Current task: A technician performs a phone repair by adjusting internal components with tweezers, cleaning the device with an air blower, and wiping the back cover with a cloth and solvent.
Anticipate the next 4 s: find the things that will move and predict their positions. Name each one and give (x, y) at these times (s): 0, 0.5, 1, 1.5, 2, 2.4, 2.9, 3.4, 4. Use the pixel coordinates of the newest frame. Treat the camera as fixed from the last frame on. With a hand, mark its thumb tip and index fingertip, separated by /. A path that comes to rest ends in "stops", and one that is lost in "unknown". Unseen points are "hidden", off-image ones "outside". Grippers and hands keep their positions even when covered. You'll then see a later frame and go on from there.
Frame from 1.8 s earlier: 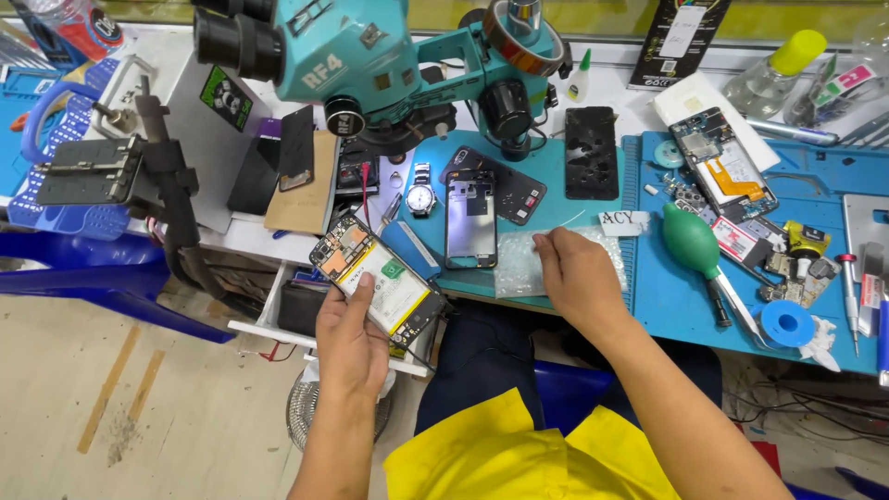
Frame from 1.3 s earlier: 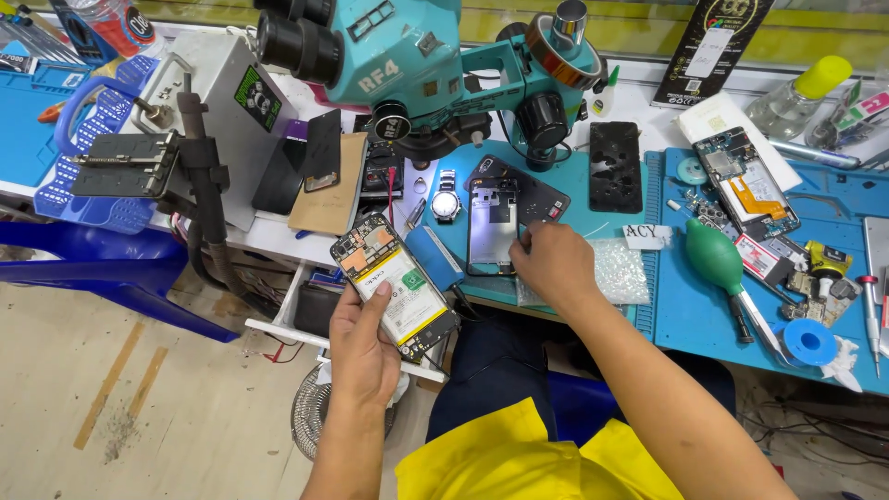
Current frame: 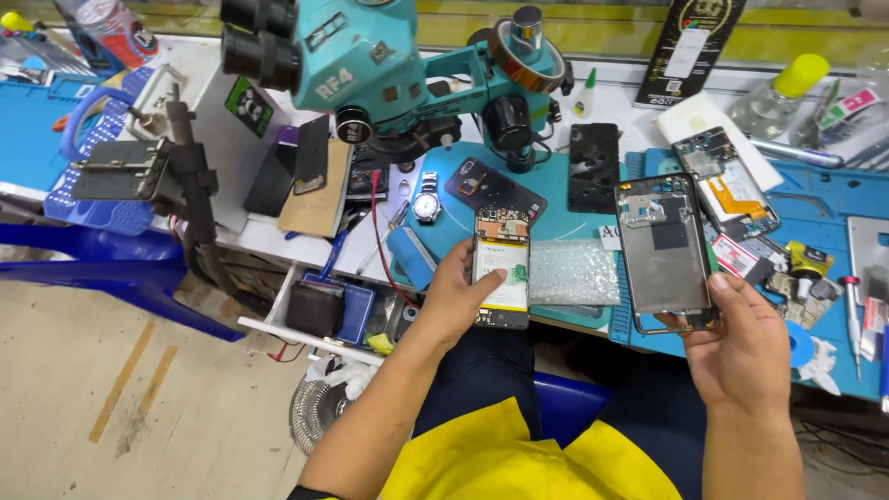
opened phone body with exposed battery: (501, 269) (342, 191) (444, 265) (640, 209) (577, 239) (322, 217) (324, 163) (325, 164) (337, 172)
black phone housing frame: (665, 253) (669, 257) (739, 266) (837, 317) (794, 317) (717, 291) (707, 308) (693, 305) (660, 287)
thin black screen panel with flex connector: (311, 154) (311, 154) (311, 154) (311, 154) (311, 154) (311, 154) (311, 154) (295, 143) (292, 152)
left hand: (505, 271)/(495, 243) (344, 197)/(335, 178) (430, 274)/(426, 221) (627, 210)/(619, 176) (566, 240)/(563, 207) (323, 220)/(315, 201) (329, 166)/(315, 154) (321, 167)/(282, 148) (329, 192)/(317, 175)
right hand: (717, 280)/(714, 283) (721, 282)/(714, 282) (799, 304)/(793, 302) outside (848, 359)/(842, 361) (772, 322)/(760, 319) (765, 339)/(760, 334) (754, 335)/(742, 331) (717, 319)/(710, 318)

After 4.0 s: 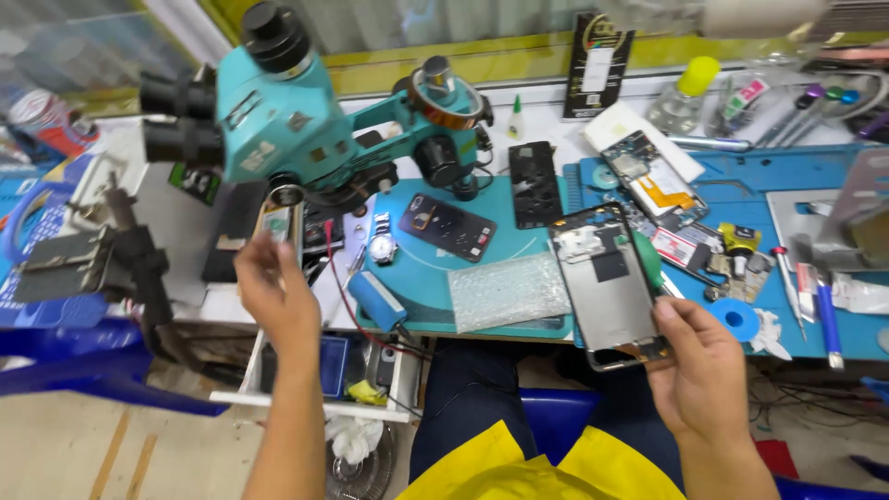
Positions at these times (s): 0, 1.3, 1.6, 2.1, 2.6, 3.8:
black phone housing frame: (608, 286) (565, 248) (564, 250) (558, 248) (560, 250) (576, 263)
left hand: (279, 248)/(266, 233) (551, 278)/(549, 239) (545, 276)/(544, 239) (546, 276)/(546, 239) (547, 279)/(548, 240) (296, 230)/(246, 227)
right hand: (663, 307)/(658, 308) (611, 320)/(628, 296) (632, 316)/(632, 289) (618, 314)/(627, 280) (611, 316)/(618, 293) (582, 331)/(631, 272)

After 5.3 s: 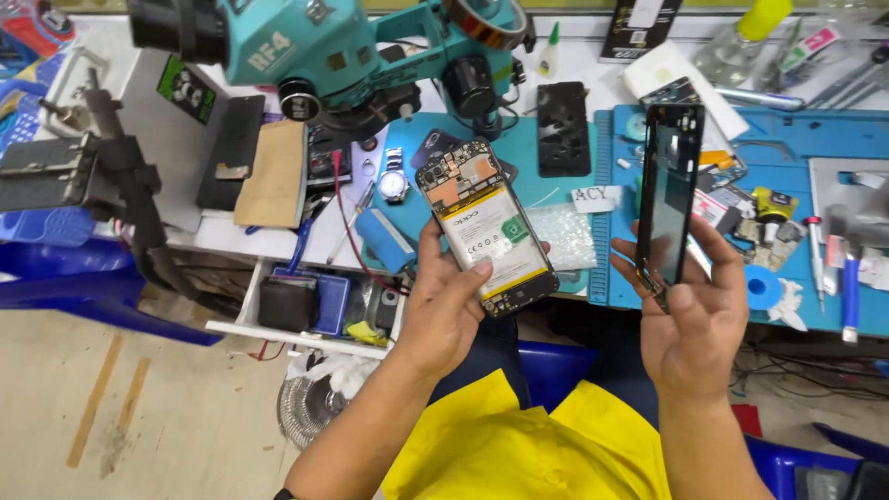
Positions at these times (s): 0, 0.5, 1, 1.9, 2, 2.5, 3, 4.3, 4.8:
opened phone body with exposed battery: (486, 229) (581, 203) (579, 200) (590, 202) (588, 199) (594, 203) (596, 208) (631, 275) (627, 265)
black phone housing frame: (668, 201) (584, 200) (581, 197) (593, 197) (590, 196) (597, 200) (597, 206) (626, 275) (620, 266)
left hand: (486, 264)/(456, 212) (515, 213)/(560, 176) (508, 214)/(563, 185) (526, 215)/(583, 191) (530, 214)/(580, 188) (556, 223)/(588, 205) (565, 224)/(588, 214) (592, 261)/(613, 276) (586, 254)/(607, 270)
right hand: (679, 290)/(693, 225) (579, 281)/(693, 241) (573, 278)/(683, 226) (585, 275)/(702, 228) (584, 276)/(699, 224) (587, 283)/(711, 222) (583, 287)/(689, 229) (765, 199)/(667, 202) (709, 214)/(733, 165)

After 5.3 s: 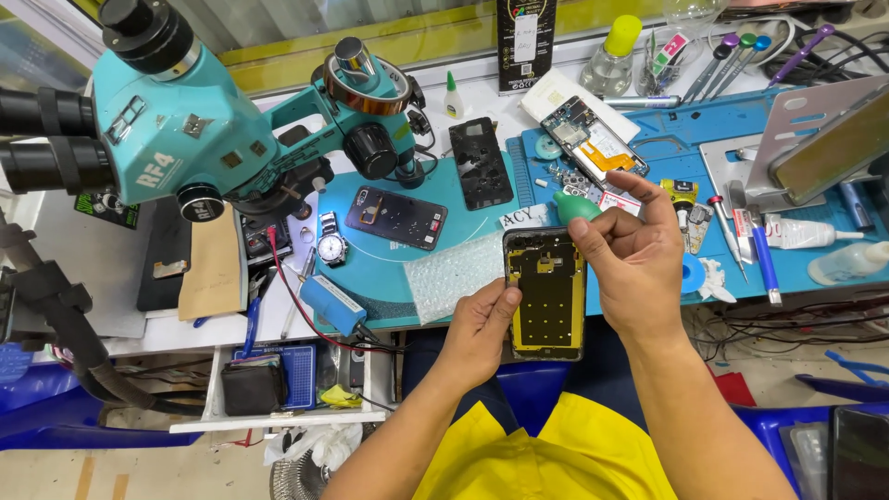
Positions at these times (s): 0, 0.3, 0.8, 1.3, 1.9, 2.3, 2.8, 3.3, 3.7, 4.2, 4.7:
opened phone body with exposed battery: (545, 294) (520, 266) (476, 256) (471, 259) (467, 253) (466, 241) (465, 255) (471, 260) (473, 276) (481, 284) (481, 294)
black phone housing frame: (545, 294) (520, 267) (476, 259) (471, 260) (467, 256) (471, 240) (470, 252) (475, 258) (476, 275) (482, 282) (482, 293)
left hand: (513, 288)/(539, 298) (482, 282)/(504, 270) (442, 263)/(450, 219) (442, 258)/(450, 250) (407, 259)/(438, 218) (437, 254)/(456, 220) (451, 278)/(435, 217) (458, 283)/(466, 246) (450, 287)/(470, 244) (452, 289)/(474, 260) (465, 311)/(470, 264)
right hand: (576, 221)/(613, 174) (556, 241)/(609, 167) (509, 248)/(547, 180) (499, 252)/(527, 200) (497, 238)/(524, 201) (455, 282)/(504, 210) (460, 314)/(500, 190) (470, 328)/(505, 195) (507, 310)/(515, 204) (511, 298)/(509, 256) (510, 304)/(510, 283)

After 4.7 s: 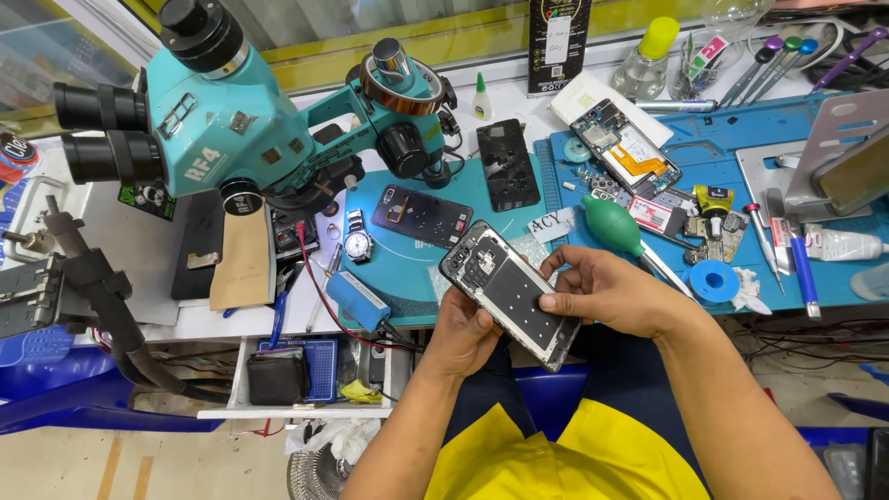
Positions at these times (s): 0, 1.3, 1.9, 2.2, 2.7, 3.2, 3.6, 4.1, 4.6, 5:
opened phone body with exposed battery: (510, 296) (496, 269) (507, 273) (517, 270) (514, 273) (506, 266) (514, 274) (525, 288) (539, 304) (497, 263)
black phone housing frame: (511, 294) (523, 246) (515, 267) (522, 266) (515, 271) (506, 263) (515, 273) (525, 288) (539, 304) (497, 262)
left hand: (495, 312)/(500, 265) (512, 289)/(467, 225) (520, 302)/(481, 229) (521, 294)/(503, 248) (449, 256)/(488, 258) (433, 266)/(457, 257) (440, 273)/(460, 255) (447, 282)/(469, 265) (473, 288)/(497, 276) (436, 266)/(453, 255)
right hand: (539, 306)/(539, 286) (541, 317)/(550, 216) (531, 338)/(544, 211) (532, 331)/(559, 203) (537, 318)/(547, 209) (602, 241)/(651, 169) (580, 244)/(601, 188) (586, 251)/(608, 186) (547, 282)/(556, 198) (500, 301)/(476, 274)

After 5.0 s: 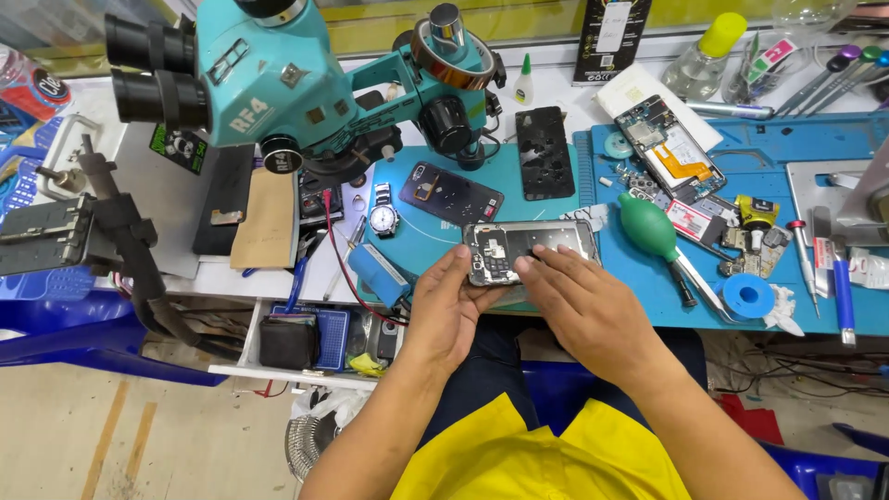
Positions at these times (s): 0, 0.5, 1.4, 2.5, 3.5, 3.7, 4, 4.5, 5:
opened phone body with exposed battery: (531, 253) (513, 256) (532, 292) (546, 237) (496, 252) (501, 259) (503, 264) (500, 259) (472, 242)
black phone housing frame: (531, 251) (513, 257) (532, 291) (546, 242) (496, 253) (500, 262) (503, 266) (499, 262) (472, 244)
left hand: (466, 249)/(483, 239) (478, 252)/(464, 225) (500, 313)/(504, 311) (526, 229)/(538, 214) (474, 259)/(452, 219) (484, 267)/(499, 251) (487, 273)/(498, 256) (496, 272)/(496, 248) (451, 246)/(472, 230)
right hand: (530, 291)/(512, 261) (554, 272)/(606, 209) (565, 343)/(602, 327) (576, 238)/(642, 187) (530, 268)/(574, 221) (536, 269)/(604, 207) (527, 267)/(576, 213) (523, 256)/(567, 206) (509, 265)/(564, 193)

